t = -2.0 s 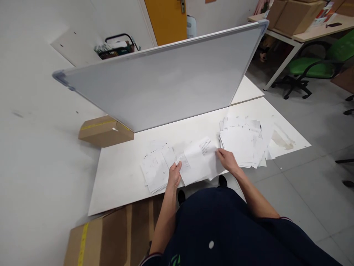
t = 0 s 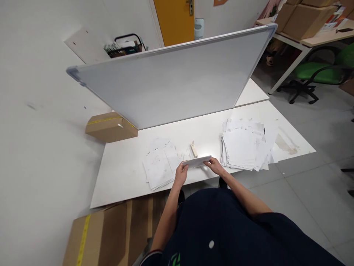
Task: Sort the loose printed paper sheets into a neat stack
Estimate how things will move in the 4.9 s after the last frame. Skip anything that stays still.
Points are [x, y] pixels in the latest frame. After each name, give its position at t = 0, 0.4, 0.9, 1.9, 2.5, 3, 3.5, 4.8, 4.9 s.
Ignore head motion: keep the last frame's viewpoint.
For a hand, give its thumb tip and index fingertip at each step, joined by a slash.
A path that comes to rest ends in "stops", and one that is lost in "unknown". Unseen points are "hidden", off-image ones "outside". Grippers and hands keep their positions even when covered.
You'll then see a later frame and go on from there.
paper sheets with handwritten note: [196, 161] [196, 165] [198, 168] [211, 168] [210, 166] [198, 163] [158, 166] stops
printed form sheet: [241, 147] [241, 147] [241, 147] [241, 147] [241, 147] [241, 147] [241, 147] [222, 143] [209, 147]
left hand: [189, 165]/[189, 164] [187, 166]/[188, 163] [193, 171]/[195, 169] [192, 164]/[192, 157] [192, 165]/[195, 156] [192, 165]/[192, 164] [153, 170]/[149, 170] [185, 169]/[181, 165] [188, 167]/[189, 166]
right hand: [205, 162]/[201, 160] [208, 162]/[204, 161] [208, 166]/[206, 166] [215, 166]/[215, 166] [214, 165]/[213, 165] [204, 162]/[203, 161] [228, 153]/[231, 150] [218, 156]/[216, 153] [209, 162]/[206, 160]

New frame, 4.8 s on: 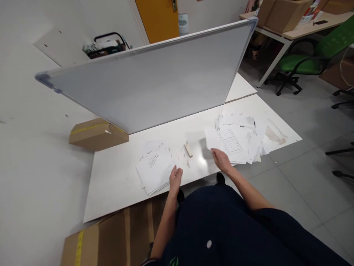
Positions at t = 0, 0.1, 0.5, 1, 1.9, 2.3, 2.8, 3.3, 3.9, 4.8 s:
printed form sheet: [215, 140] [202, 146] [189, 164] [186, 166] [180, 168] hidden hidden hidden hidden hidden
printed sheets with blank back: [232, 142] [232, 142] [232, 142] [227, 140] [192, 155] [187, 163] [192, 161] [191, 163] [188, 162] [207, 166]
left hand: [181, 170]/[177, 166] [183, 168]/[184, 166] [182, 167]/[184, 164] [182, 167]/[181, 164] [176, 163]/[178, 160] [179, 164]/[181, 162] [184, 167]/[184, 166] [184, 166]/[183, 171] [184, 169]/[174, 162] [186, 167]/[186, 163]
right hand: [212, 153]/[210, 151] [203, 160]/[200, 159] [212, 156]/[211, 159] [222, 151]/[225, 148] [207, 152]/[207, 156] [201, 160]/[202, 156] [201, 158]/[198, 155] [201, 160]/[198, 157] [206, 160]/[202, 161] [213, 160]/[214, 161]

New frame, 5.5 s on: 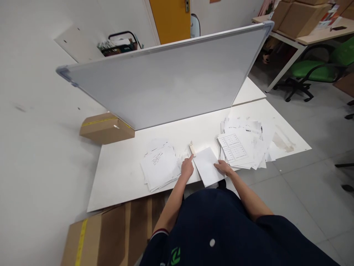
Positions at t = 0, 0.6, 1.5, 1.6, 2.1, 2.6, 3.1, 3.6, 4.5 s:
printed sheets with blank back: [209, 166] [210, 165] [163, 166] [158, 166] stops
printed form sheet: [234, 148] [234, 148] [234, 148] [234, 148] [233, 143] [210, 167] [201, 163] [195, 166] [187, 165]
sheets printed with tables: hidden hidden hidden hidden hidden [238, 147] [238, 147] [235, 145] [206, 154]
right hand: [215, 165]/[214, 166] [216, 163]/[217, 164] [226, 153]/[229, 150] [225, 152]/[231, 148] [226, 150]/[228, 150] [209, 162]/[210, 166] [209, 159]/[209, 163] [222, 148]/[228, 145] [220, 143]/[219, 147]

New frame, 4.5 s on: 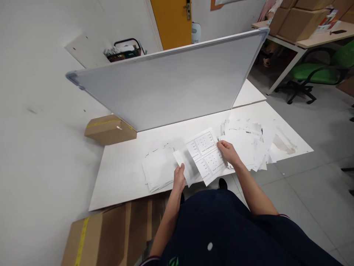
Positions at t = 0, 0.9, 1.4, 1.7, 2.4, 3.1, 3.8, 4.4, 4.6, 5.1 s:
sheets printed with tables: [206, 155] [196, 161] [195, 163] [194, 161] [195, 169] [211, 168] [209, 168] [190, 163] [165, 164] [158, 167]
left hand: [184, 163]/[186, 162] [188, 168]/[188, 164] [188, 167]/[188, 168] [186, 168]/[181, 162] [188, 171]/[188, 170] [190, 167]/[189, 161] [192, 167]/[195, 157] [185, 169]/[185, 167] [163, 172]/[161, 170] [157, 175]/[145, 173]
right hand: [219, 144]/[219, 148] [205, 161]/[202, 158] [205, 162]/[202, 161] [207, 160]/[204, 159] [208, 165]/[204, 165] [217, 166]/[216, 166] [215, 165]/[214, 165] [200, 163]/[199, 163] [207, 160]/[207, 159] [227, 154]/[232, 151]

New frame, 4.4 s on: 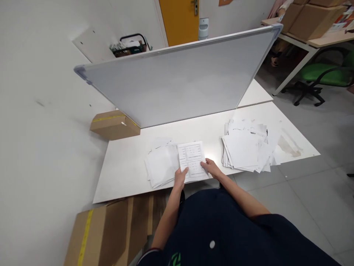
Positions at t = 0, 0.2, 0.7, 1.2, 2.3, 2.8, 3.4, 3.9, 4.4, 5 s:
sheets printed with tables: [192, 161] [167, 162] [161, 164] stops
printed form sheets: [242, 149] [242, 149] [241, 148] [239, 142] hidden hidden [190, 162] [195, 160] [197, 157] [199, 157]
printed form sheet: hidden hidden hidden hidden [240, 147] [231, 148] [210, 152] hidden hidden hidden
left hand: [188, 167]/[187, 165] [165, 169]/[163, 167] [159, 172]/[148, 169] [176, 168]/[170, 161] unknown
right hand: [202, 162]/[201, 161] [210, 159]/[209, 158] [230, 154]/[235, 151] [234, 149]/[232, 150] [227, 152]/[233, 148] [233, 149]/[233, 152] [223, 145]/[222, 149] [207, 157]/[212, 161] unknown

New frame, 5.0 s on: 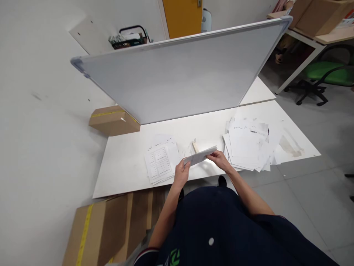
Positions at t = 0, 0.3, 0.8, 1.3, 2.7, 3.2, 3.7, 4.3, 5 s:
printed form sheets: [200, 156] [199, 157] [198, 159] [198, 159] [196, 169] [197, 161] [194, 160] [194, 162] [197, 159]
printed form sheet: hidden hidden hidden hidden [205, 160] [235, 149] stops
left hand: [190, 162]/[191, 158] [190, 163]/[190, 159] [190, 165]/[192, 161] [189, 165]/[191, 162] [189, 163]/[189, 164] [189, 161]/[187, 164] [179, 158]/[178, 161] [181, 157]/[181, 158] [189, 161]/[187, 156]
right hand: [207, 156]/[205, 155] [207, 157]/[205, 155] [205, 159]/[202, 156] [206, 159]/[204, 153] [216, 153]/[214, 152] [246, 144]/[252, 142] unknown

